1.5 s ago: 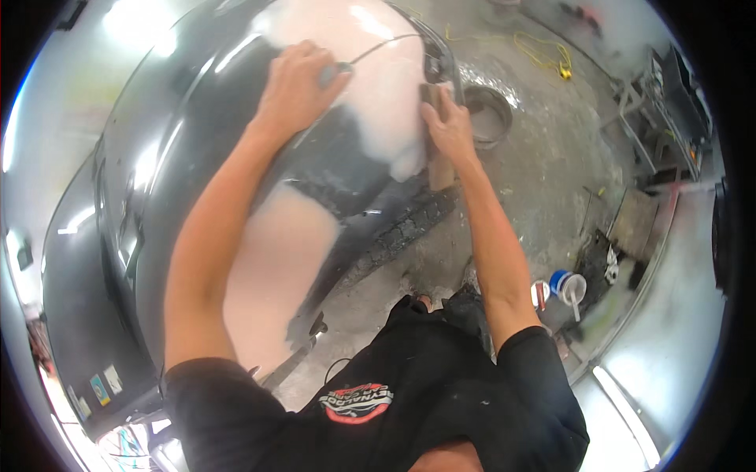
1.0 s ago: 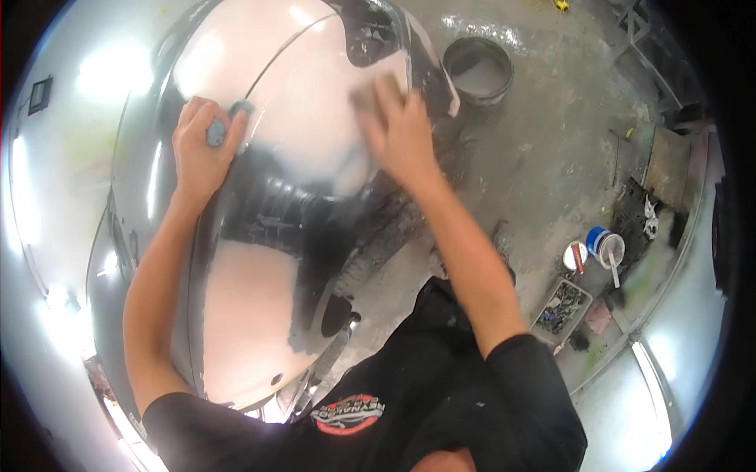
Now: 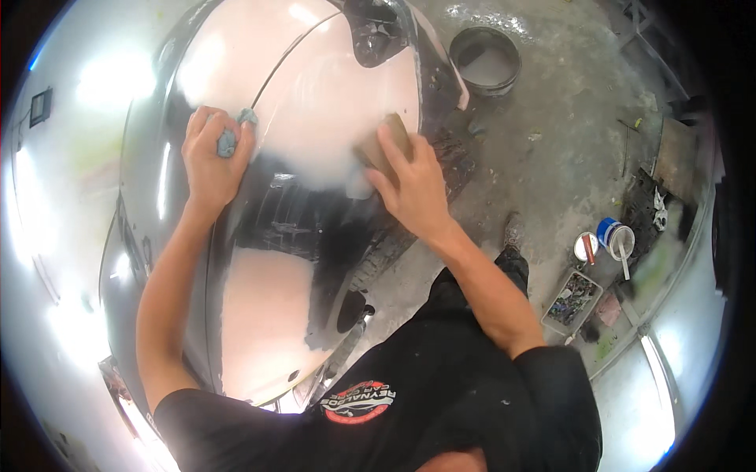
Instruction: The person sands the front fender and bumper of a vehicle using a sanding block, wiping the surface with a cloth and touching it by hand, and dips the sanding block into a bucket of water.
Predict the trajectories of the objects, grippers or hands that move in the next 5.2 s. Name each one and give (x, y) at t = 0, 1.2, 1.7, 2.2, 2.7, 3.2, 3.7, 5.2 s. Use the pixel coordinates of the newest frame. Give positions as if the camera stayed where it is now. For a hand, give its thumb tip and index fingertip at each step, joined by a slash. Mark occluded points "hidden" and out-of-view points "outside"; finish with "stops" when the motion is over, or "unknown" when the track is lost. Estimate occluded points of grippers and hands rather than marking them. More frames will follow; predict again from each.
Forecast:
brown sanding block: (392, 153) (367, 168) (375, 105) (382, 65) (363, 61) (348, 117) (323, 160) (365, 54)
small blue cloth: (230, 138) (238, 131) (236, 129) (242, 124) (238, 134) (242, 125) (242, 120) (242, 103)
left hand: (245, 125)/(233, 133) (248, 117)/(235, 127) (252, 115)/(239, 123) (250, 117)/(238, 126) (253, 116)/(240, 124) (256, 113)/(242, 120) (256, 109)/(247, 112) (254, 87)/(240, 93)
right hand: (371, 158)/(382, 116) (342, 171)/(350, 122) (356, 112)/(371, 68) (355, 86)/(370, 47) (347, 66)/(361, 32) (327, 138)/(339, 87) (303, 160)/(318, 113) (320, 42)/(346, 18)

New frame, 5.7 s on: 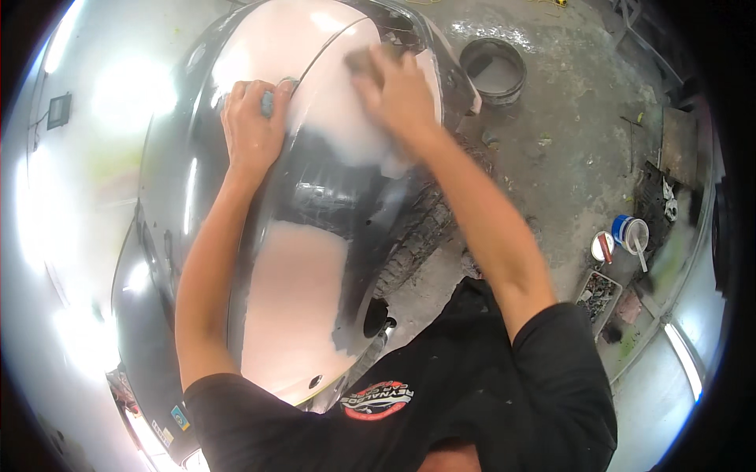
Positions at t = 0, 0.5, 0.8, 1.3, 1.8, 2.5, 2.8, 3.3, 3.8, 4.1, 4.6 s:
brown sanding block: (380, 83) (344, 130) (371, 57) (373, 88) (399, 134) (507, 160) (522, 186) (500, 193) (488, 192) (426, 141) (414, 146)
small blue cloth: (270, 100) (263, 106) (276, 96) (267, 101) (244, 124) (223, 136) stops
left hand: (285, 85)/(270, 92) (281, 87)/(266, 94) (290, 81)/(275, 87) (293, 87)/(270, 84) (256, 111)/(242, 107) (400, 141)/(381, 82) (409, 141)/(397, 84) (399, 183)/(385, 121) (422, 139)/(414, 87) (380, 190)/(372, 129) (239, 124)/(222, 107)
right hand: (353, 93)/(369, 57) (330, 134)/(345, 93) (338, 72)/(358, 40) (357, 96)/(369, 56) (384, 147)/(389, 102) (503, 126)/(501, 124) (517, 155)/(516, 158) (496, 157)/(497, 160) (486, 156)/(491, 156) (417, 104)/(446, 94) (404, 116)/(440, 93)

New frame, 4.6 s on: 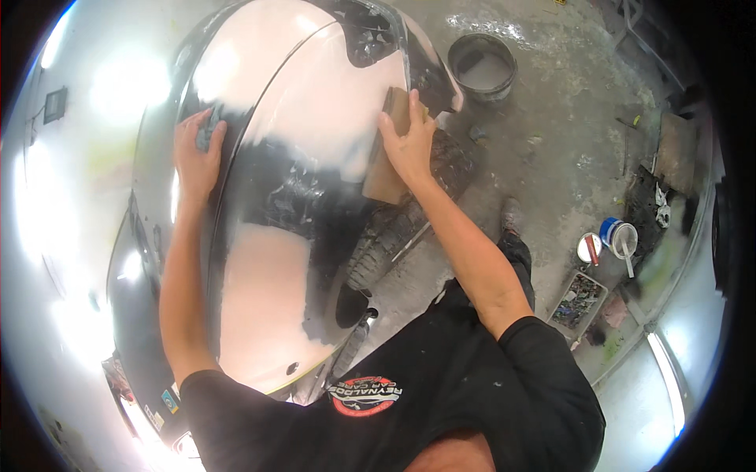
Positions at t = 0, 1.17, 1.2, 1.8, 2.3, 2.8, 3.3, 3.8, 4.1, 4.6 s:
brown sanding block: (389, 146) (383, 142) (387, 127) (384, 143) (385, 128) (395, 93) (378, 135) (372, 140) (375, 153) (372, 129)
small blue cloth: (207, 133) (265, 93) (265, 90) (270, 95) (271, 91) (271, 93) stops
left hand: (223, 126)/(208, 109) (284, 82)/(270, 87) (287, 80)/(273, 85) (291, 85)/(274, 91) stops
right hand: (378, 117)/(418, 95) (380, 84)/(415, 72) (384, 73)/(420, 64) (385, 93)/(420, 87) (388, 74)/(423, 71) (402, 58)/(435, 64) (380, 90)/(419, 87) (377, 89)/(416, 85) (379, 96)/(413, 90) (379, 76)/(418, 71)

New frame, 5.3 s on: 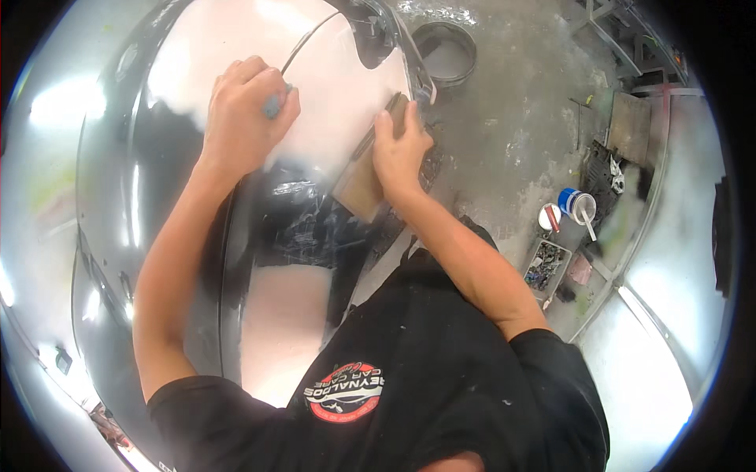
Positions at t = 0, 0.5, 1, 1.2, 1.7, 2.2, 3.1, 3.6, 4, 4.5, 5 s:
brown sanding block: (371, 160) (372, 126) (363, 111) (364, 167) (357, 128) (370, 92) (372, 131) (367, 158) (361, 158) (356, 121) (367, 94)
small blue cloth: (273, 105) (277, 99) (284, 91) (273, 98) (278, 92) (282, 90) (275, 97) (272, 99) (272, 97) (277, 90) (280, 92)
right hand: (379, 105)/(414, 97) (385, 75)/(415, 71) (372, 63)/(409, 58) (364, 112)/(402, 93) (364, 76)/(406, 67) (390, 60)/(410, 69) (382, 85)/(413, 82) (369, 105)/(406, 86) (364, 103)/(406, 87) (361, 72)/(403, 59) (382, 58)/(410, 63)

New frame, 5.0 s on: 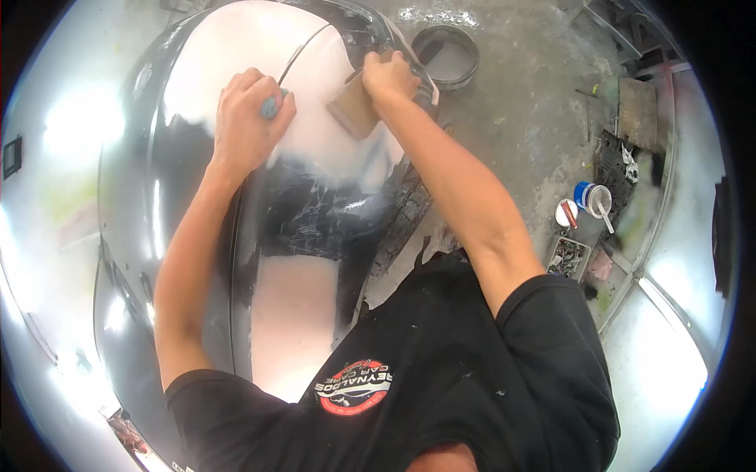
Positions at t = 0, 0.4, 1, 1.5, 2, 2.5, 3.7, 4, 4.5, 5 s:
brown sanding block: (360, 100) (373, 92) (388, 153) (366, 126) (364, 100) (366, 120) (367, 127) (365, 94) (357, 140) (355, 157)
right hand: (368, 64)/(398, 66) (378, 53)/(401, 56) (379, 113)/(408, 98) (365, 85)/(400, 73) (368, 67)/(401, 63) (366, 86)/(401, 77) (370, 94)/(406, 85) (371, 65)/(407, 65) (356, 104)/(396, 86) (351, 107)/(394, 87)

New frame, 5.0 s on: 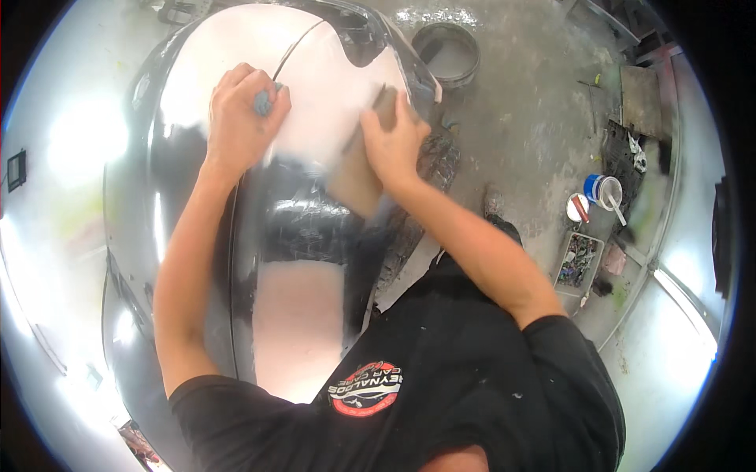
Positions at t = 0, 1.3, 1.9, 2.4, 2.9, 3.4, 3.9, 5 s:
brown sanding block: (365, 155) (371, 105) (373, 122) (378, 160) (354, 129) (404, 188) (477, 200) (484, 207)
small blue cloth: (263, 101) (270, 92) (262, 98) (225, 87) (224, 85) (240, 89) stops
left hand: (285, 89)/(268, 96) (292, 83)/(277, 89) (278, 89)/(261, 98) (250, 71)/(222, 71) (250, 57)/(222, 46) (327, 154)/(319, 103) (410, 110)/(395, 63) (413, 110)/(396, 63)
right hand: (359, 103)/(403, 83) (380, 68)/(413, 70) (374, 86)/(407, 78) (371, 112)/(409, 94) (352, 80)/(395, 62) (390, 163)/(414, 128) (475, 168)/(468, 156) (484, 179)/(478, 168)

